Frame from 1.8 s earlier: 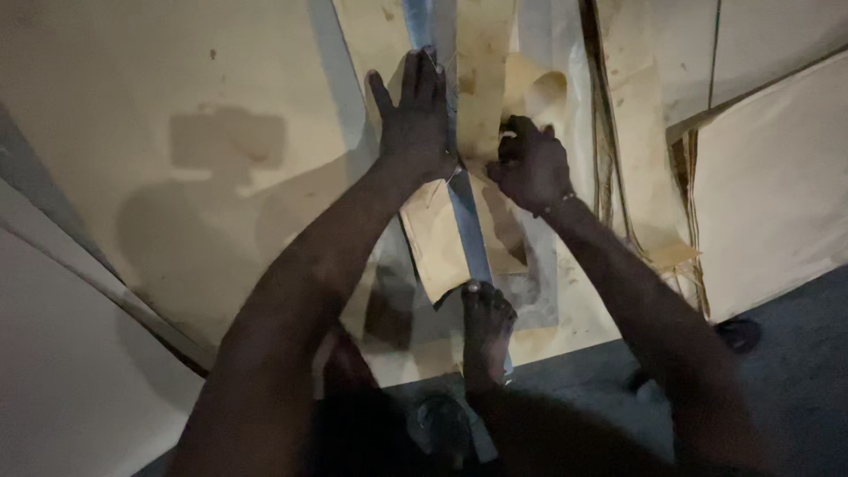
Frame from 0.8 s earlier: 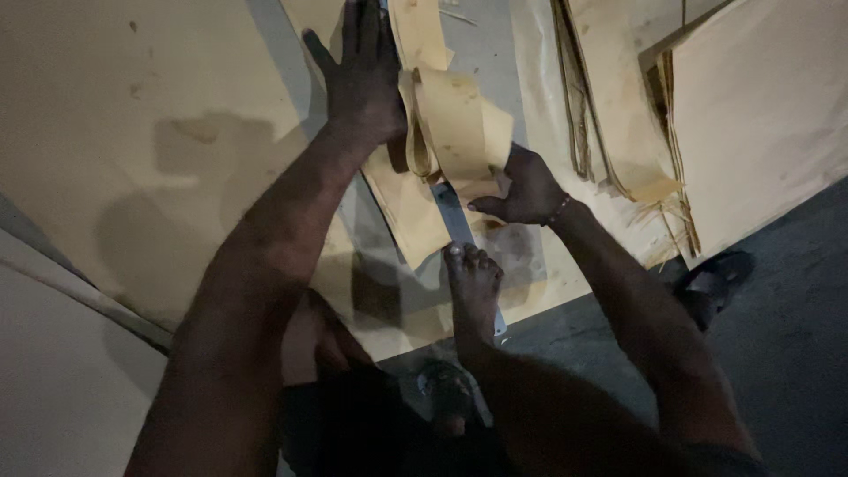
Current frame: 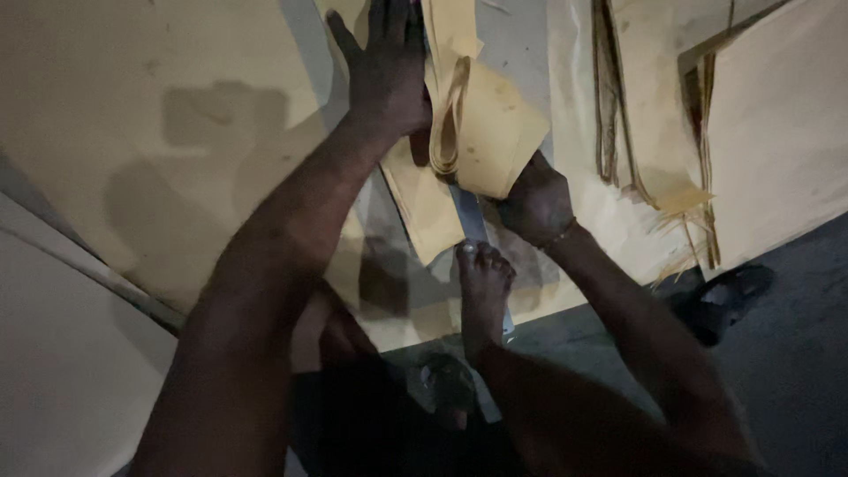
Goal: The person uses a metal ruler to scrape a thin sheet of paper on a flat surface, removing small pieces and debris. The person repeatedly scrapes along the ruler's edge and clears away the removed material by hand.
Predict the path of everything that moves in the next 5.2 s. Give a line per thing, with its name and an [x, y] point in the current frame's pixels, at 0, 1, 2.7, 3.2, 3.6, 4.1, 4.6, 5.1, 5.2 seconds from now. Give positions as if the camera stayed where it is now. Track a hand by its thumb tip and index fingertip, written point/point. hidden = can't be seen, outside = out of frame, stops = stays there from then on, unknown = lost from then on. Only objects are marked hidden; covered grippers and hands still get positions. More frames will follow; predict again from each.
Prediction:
long metal ruler: [464, 201] [426, 63] outside outside outside outside [454, 75] [408, 81] [414, 93]
bunch of tan paper strips: [488, 126] [657, 202] outside outside outside outside stops
bunch of tan paper strips: [417, 192] [417, 192] [417, 192] [417, 192] [417, 192] [417, 192] [368, 22] [408, 24] [405, 24]
left hand: [433, 97]/outside [433, 99]/[385, 33] outside unknown
right hand: [489, 202]/[487, 179] [662, 253]/[646, 203] [633, 152]/[651, 128] [622, 154]/[641, 125] [634, 151]/[655, 128] [581, 287]/[572, 219] [474, 262]/[486, 244] [451, 270]/[463, 232] [455, 275]/[469, 235]

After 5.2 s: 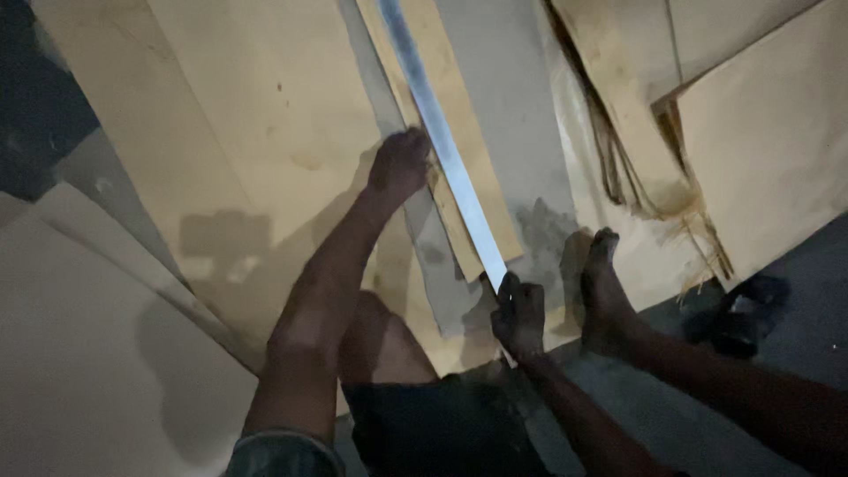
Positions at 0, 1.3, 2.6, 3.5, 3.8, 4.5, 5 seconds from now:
long metal ruler: [450, 162] [454, 193] [441, 124] [429, 126] [431, 129] [428, 121] [431, 117]
bunch of tan paper strips: [453, 106] [472, 161] [472, 161] [444, 84] [442, 75] [447, 88] [453, 91]
left hand: [430, 166]/[430, 144] [434, 170]/[446, 131] [424, 63]/[397, 12] outside [369, 0]/outside [377, 12]/outside [378, 19]/outside
right hand: [496, 305]/[507, 265] [492, 314]/[503, 284] [449, 125]/[466, 75] outside outside outside outside

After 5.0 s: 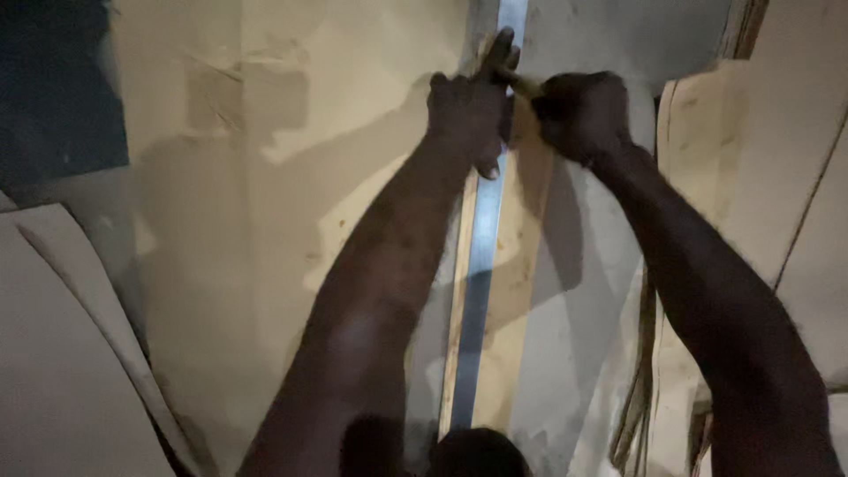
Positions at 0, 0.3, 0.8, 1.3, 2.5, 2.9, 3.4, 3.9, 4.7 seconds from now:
long metal ruler: [482, 252] [486, 212] [476, 291] [475, 312] [476, 305] [472, 335] [479, 326] [488, 316] [479, 333]
bunch of tan paper strips: [517, 252] [500, 264] [514, 241] [537, 262] [519, 327] [526, 314] [493, 386] outside outside
left hand: [482, 176]/[508, 52] [483, 169]/[503, 53] [481, 222]/[487, 153] [481, 241]/[493, 166] [462, 352]/[478, 291] [465, 364]/[478, 293] [475, 340]/[479, 280] [482, 345]/[488, 283] outside
right hand: [532, 119]/[546, 121] [491, 312]/[466, 297] [517, 209]/[525, 205] [540, 302]/[557, 290] [531, 383]/[521, 344] [486, 416]/[500, 417] outside outside outside

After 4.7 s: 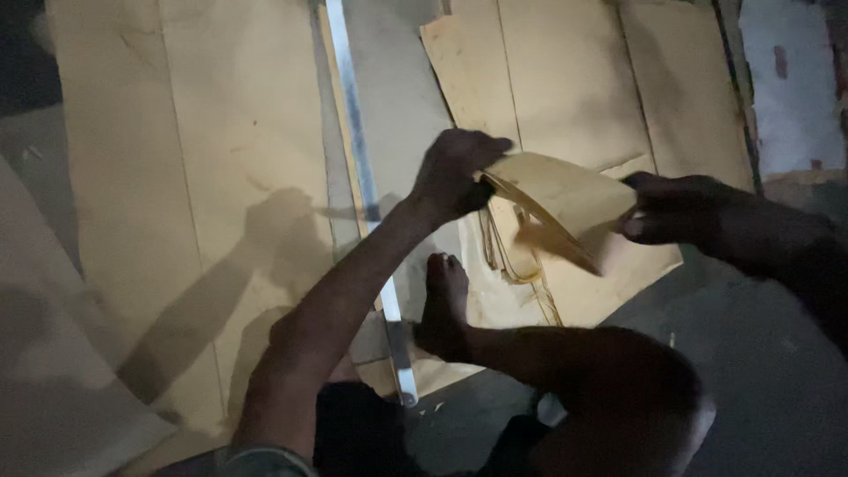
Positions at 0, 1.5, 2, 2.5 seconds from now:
bunch of tan paper strips: [563, 199] [458, 162] [457, 139] [458, 134]
right hand: [624, 228]/[614, 207] [505, 240]/[510, 229] [465, 203]/[504, 175] [456, 193]/[485, 179]

